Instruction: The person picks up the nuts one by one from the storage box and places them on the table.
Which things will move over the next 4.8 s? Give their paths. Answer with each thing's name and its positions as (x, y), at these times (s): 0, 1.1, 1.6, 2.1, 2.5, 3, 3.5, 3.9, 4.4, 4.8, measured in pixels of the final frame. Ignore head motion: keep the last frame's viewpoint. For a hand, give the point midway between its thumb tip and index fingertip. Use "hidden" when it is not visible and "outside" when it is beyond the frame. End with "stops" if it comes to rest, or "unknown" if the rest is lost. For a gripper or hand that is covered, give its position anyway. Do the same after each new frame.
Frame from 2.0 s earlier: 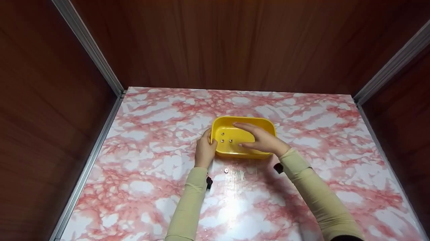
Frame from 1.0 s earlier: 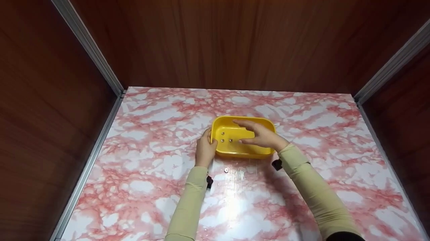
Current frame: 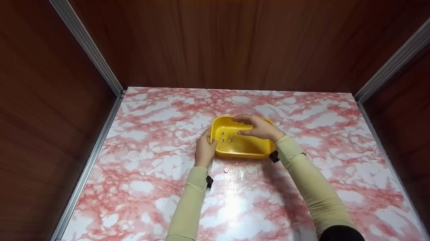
right hand: (238, 124) (235, 123) (235, 121) (237, 122) (238, 124) (238, 128) (236, 132) (234, 135) stops

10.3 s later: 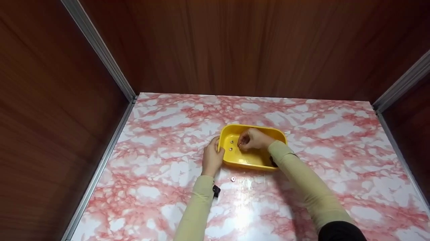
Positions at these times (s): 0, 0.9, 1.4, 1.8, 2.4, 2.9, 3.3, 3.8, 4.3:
small metal nut: (240, 147) (241, 143) (240, 141) (241, 139) (243, 138) (243, 137) (244, 139) (246, 145) (247, 150)
right hand: (243, 145) (244, 142) (245, 140) (245, 138) (247, 137) (247, 136) (248, 137) (249, 144) (251, 148)

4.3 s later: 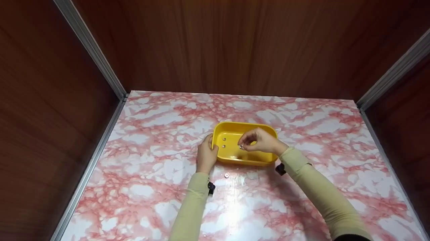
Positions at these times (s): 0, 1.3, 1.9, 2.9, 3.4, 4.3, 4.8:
small metal nut: (241, 147) (243, 159) (243, 165) (243, 176) (242, 180) (240, 182) (238, 180)
right hand: (244, 145) (247, 157) (247, 164) (247, 173) (247, 178) stops

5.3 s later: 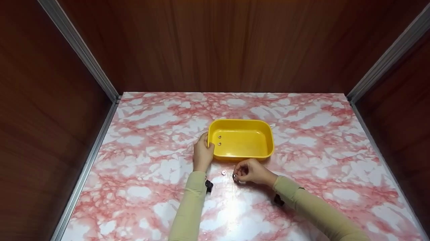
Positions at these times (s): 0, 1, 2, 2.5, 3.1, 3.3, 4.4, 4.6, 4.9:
right hand: (239, 175) (238, 174) (237, 173) (239, 172) (244, 171) (245, 170) (245, 157) (245, 154) (245, 150)

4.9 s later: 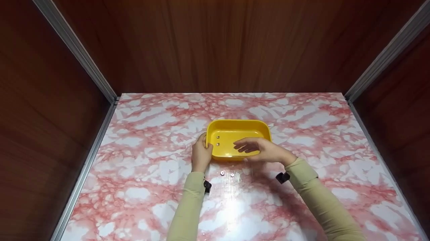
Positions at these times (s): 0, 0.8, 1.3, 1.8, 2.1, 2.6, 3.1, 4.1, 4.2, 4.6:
right hand: (243, 150) (242, 138) (239, 133) (236, 129) (235, 127) (235, 125) (233, 125) (231, 125) (231, 125) (229, 128)

